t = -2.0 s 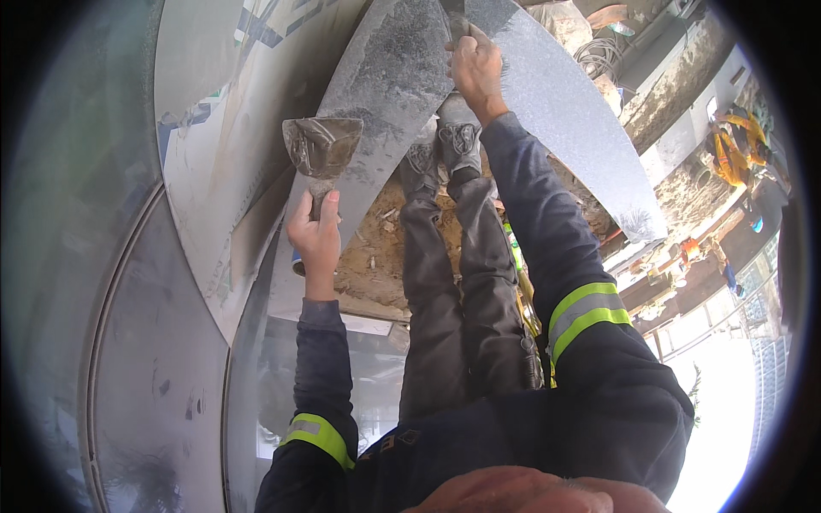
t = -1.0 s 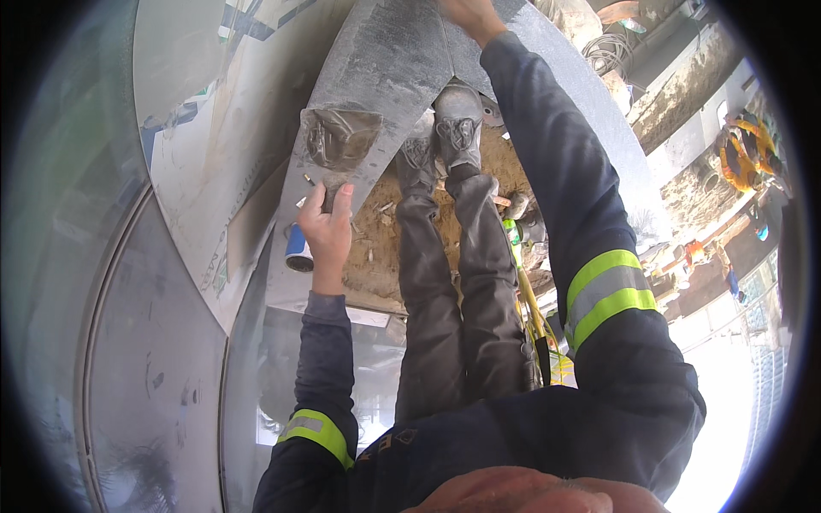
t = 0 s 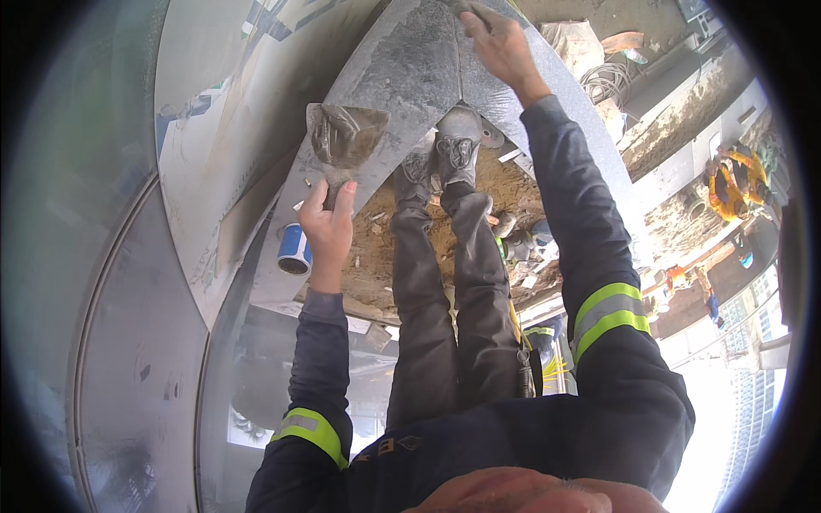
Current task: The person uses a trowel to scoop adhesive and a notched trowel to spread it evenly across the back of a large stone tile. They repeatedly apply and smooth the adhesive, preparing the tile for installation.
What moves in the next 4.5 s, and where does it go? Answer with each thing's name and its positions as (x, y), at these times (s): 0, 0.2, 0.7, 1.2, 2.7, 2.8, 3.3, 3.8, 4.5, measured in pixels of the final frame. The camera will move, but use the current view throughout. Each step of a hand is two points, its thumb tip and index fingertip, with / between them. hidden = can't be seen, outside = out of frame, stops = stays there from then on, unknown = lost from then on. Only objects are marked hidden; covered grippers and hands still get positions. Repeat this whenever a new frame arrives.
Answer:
wide putty knife loaded with dark adhesive: (344, 146) (348, 147) (352, 157) (353, 155) (597, 231) (614, 240) (632, 305) (638, 326) (640, 259)
narrow putty knife: (464, 10) hidden hidden hidden (592, 259) (605, 286) (599, 336) (586, 392) (700, 309)
left hand: (351, 186)/(343, 198) (354, 184)/(347, 192) (361, 191)/(356, 192) (362, 190)/(358, 193) (563, 266)/(543, 281) (581, 270)/(556, 279) (598, 337)/(568, 339) (599, 357)/(558, 351) (585, 287)/(609, 222)
right hand: (470, 16)/(469, 5) outside outside outside (568, 296)/(599, 271) (589, 314)/(616, 291) (596, 370)/(606, 330) (590, 415)/(553, 404) (689, 334)/(712, 338)

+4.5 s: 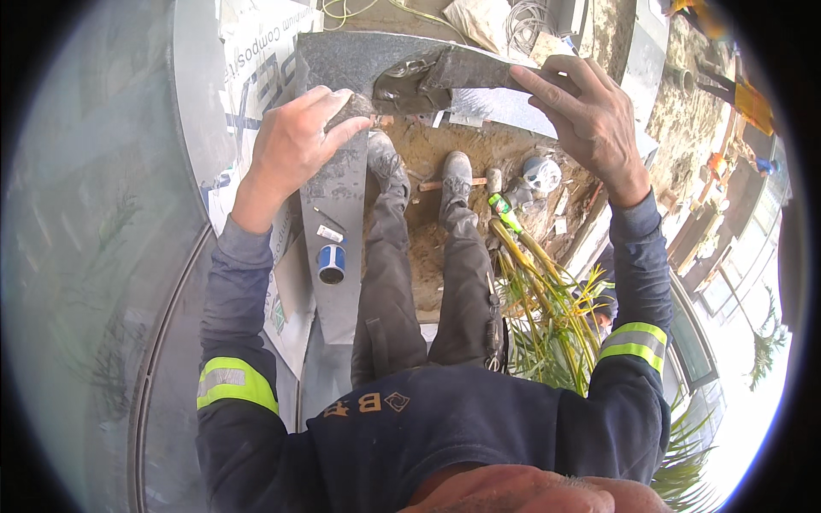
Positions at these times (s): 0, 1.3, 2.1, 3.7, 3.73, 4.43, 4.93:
wide putty knife loaded with dark adhesive: (395, 92) (315, 39) (309, 48) (296, 59) stops
narrow putty knife: (485, 71) (446, 49) (432, 56) (382, 52) (381, 48) (357, 44) (370, 58)
left hand: (362, 125)/(344, 96) (327, 50)/(326, 48) (318, 66)/(321, 69) (311, 78)/(310, 76) stops
right hand: (541, 99)/(513, 71) (457, 65)/(456, 51) (433, 73)/(434, 55) (383, 73)/(384, 53) (382, 72)/(382, 52) (359, 68)/(360, 47) (386, 75)/(382, 58)

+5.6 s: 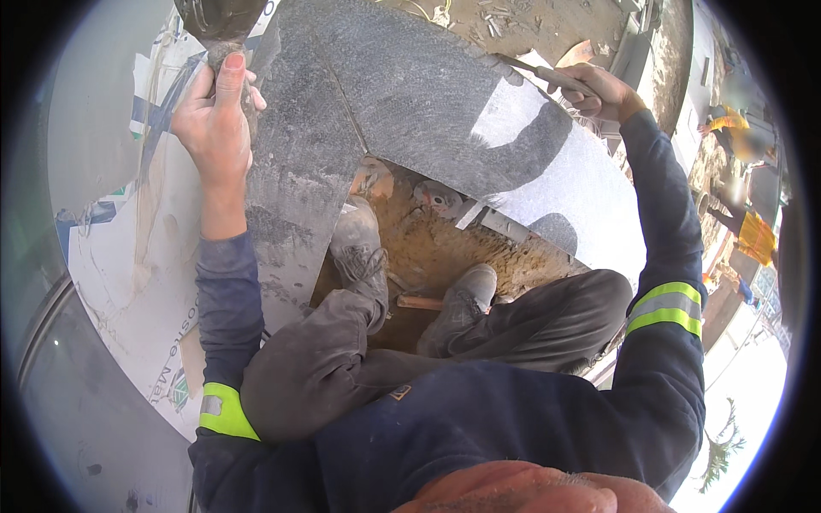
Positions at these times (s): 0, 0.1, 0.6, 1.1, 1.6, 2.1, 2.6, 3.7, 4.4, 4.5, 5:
wide putty knife loaded with dark adhesive: (222, 26) (211, 38) (192, 59) (245, 16) (240, 22) (234, 28) outside outside outside outside outside
narrow putty knife: (539, 72) (511, 50) (534, 92) (553, 138) (471, 54) (476, 141) (562, 130) (509, 99) (547, 123) (539, 128) (558, 136)
left hand: (236, 56)/(246, 57) (225, 65)/(237, 64) (208, 85)/(222, 82) (257, 48)/(270, 51) (235, 58)/(252, 57) (247, 67)/(260, 68) (353, 24)/(354, 41) (332, 35)/(337, 48) (339, 36)/(340, 45) (343, 28)/(344, 48) (355, 35)/(356, 50)
right hand: (561, 69)/(553, 89) (534, 46)/(526, 67) outside (571, 158)/(559, 170) (481, 60)/(489, 87) (512, 170)/(498, 155) (556, 172)/(568, 144) (499, 140)/(511, 108) (528, 161)/(546, 129) (527, 168)/(544, 137) (548, 171)/(560, 143)

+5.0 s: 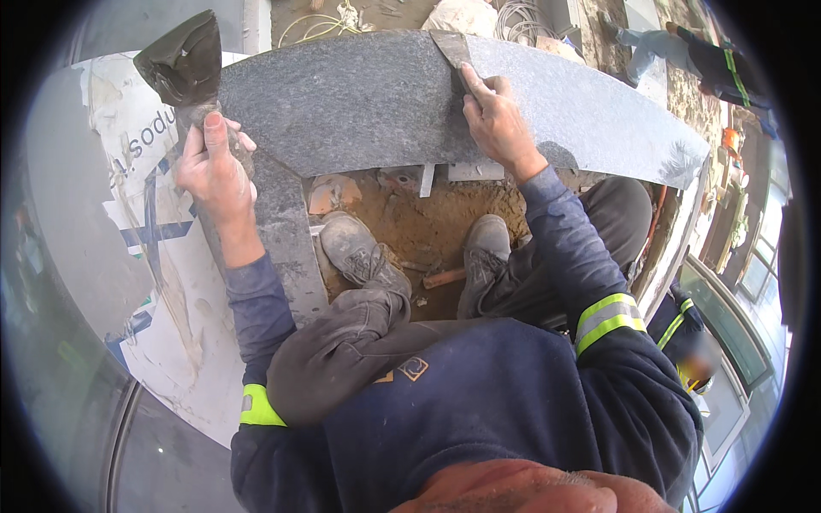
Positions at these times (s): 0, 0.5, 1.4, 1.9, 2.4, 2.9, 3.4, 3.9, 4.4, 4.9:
wide putty knife loaded with dark adhesive: (187, 78) (176, 94) (155, 162) (147, 175) (134, 167) (188, 86) (191, 89) (201, 86) (193, 97) (173, 110)
narrow putty knife: (458, 60) (504, 43) (397, 8) (268, 22) (434, 12) (460, 59) (447, 73) (443, 75) (468, 56) (325, 86)
left hand: (208, 116)/(224, 120) (200, 125)/(212, 125) (172, 178)/(180, 167) (167, 194)/(177, 181) (162, 186)/(176, 181) (211, 122)/(221, 118) (217, 125)/(228, 125) (225, 123)/(237, 134) (218, 126)/(227, 121) (200, 140)/(213, 136)
right hand: (470, 98)/(465, 65) (537, 66)/(517, 65) outside/(412, 12) outside/(281, 15) (473, 32)/(461, 10) (471, 100)/(467, 69) (465, 106)/(457, 74) (465, 113)/(455, 81) (486, 71)/(485, 64) (355, 93)/(351, 78)

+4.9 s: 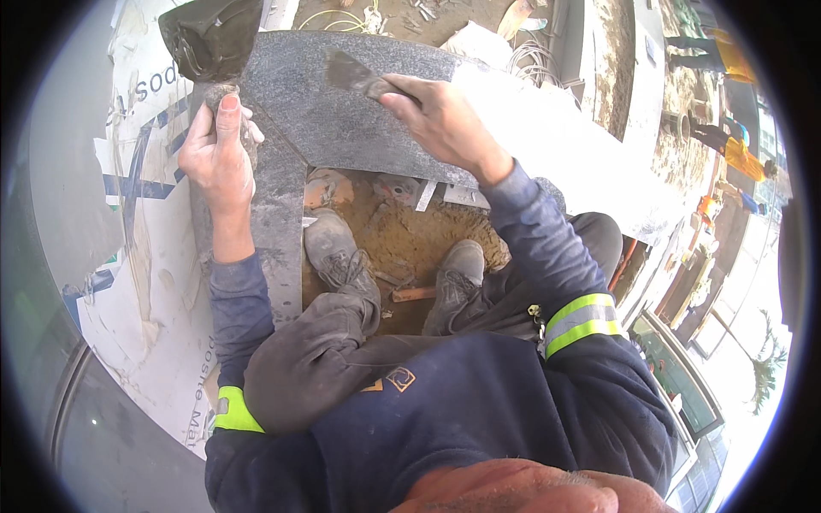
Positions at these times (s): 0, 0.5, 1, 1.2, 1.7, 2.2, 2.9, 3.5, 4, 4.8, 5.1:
wide putty knife loaded with dark adhesive: (213, 54) (167, 65) (157, 141) (260, 192) (381, 57) hidden hidden (728, 328) (657, 322) (163, 332) (171, 328)
narrow putty knife: (364, 81) (408, 70) (345, 47) outside (728, 332) hidden (776, 319) (775, 244) (671, 339) (313, 73) (343, 92)
left hand: (231, 95)/(242, 95) (188, 94)/(202, 96) (166, 191)/(180, 189) (225, 329)/(285, 324) outside/(426, 446) unknown
right hand: (393, 96)/(390, 81) (426, 86)/(425, 82) (371, 75)/(374, 67) (369, 107)/(375, 54) unknown

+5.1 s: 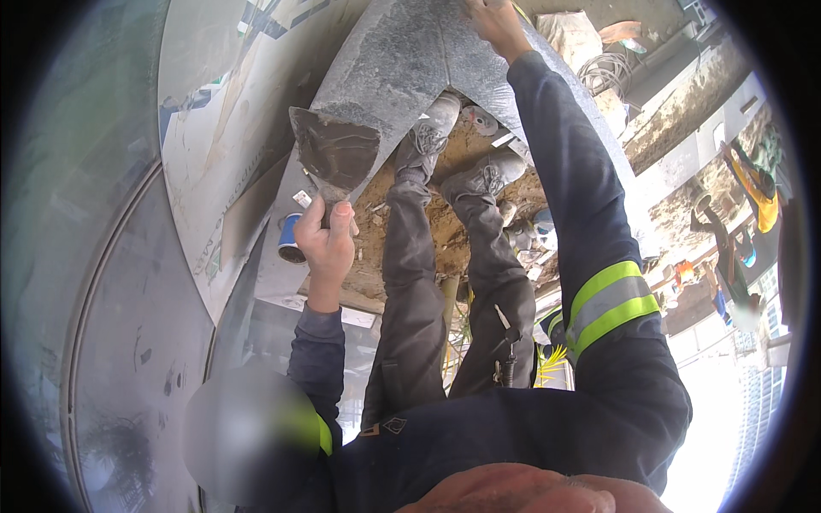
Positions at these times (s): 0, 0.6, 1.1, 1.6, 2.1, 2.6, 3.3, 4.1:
wide putty knife loaded with dark adhesive: (335, 162) (455, 163) (402, 107) (399, 75) (406, 76) (350, 103) (369, 134) (375, 136)
narrow putty knife: (503, 56) (557, 178) (499, 77) (510, 70) (485, 81) hidden hidden hidden
left hand: (343, 200)/(347, 202) (435, 207)/(417, 196) (399, 154)/(381, 157) (368, 110)/(350, 79) (371, 118)/(354, 87) (348, 149)/(337, 141) (371, 171)/(362, 168) (373, 172)/(365, 170)
right hand: outside (559, 213)/(558, 191) (511, 114)/(504, 93) (547, 102)/(527, 70) (523, 105)/(502, 80) (496, 29)/(488, 18) outside (502, 35)/(484, 29)

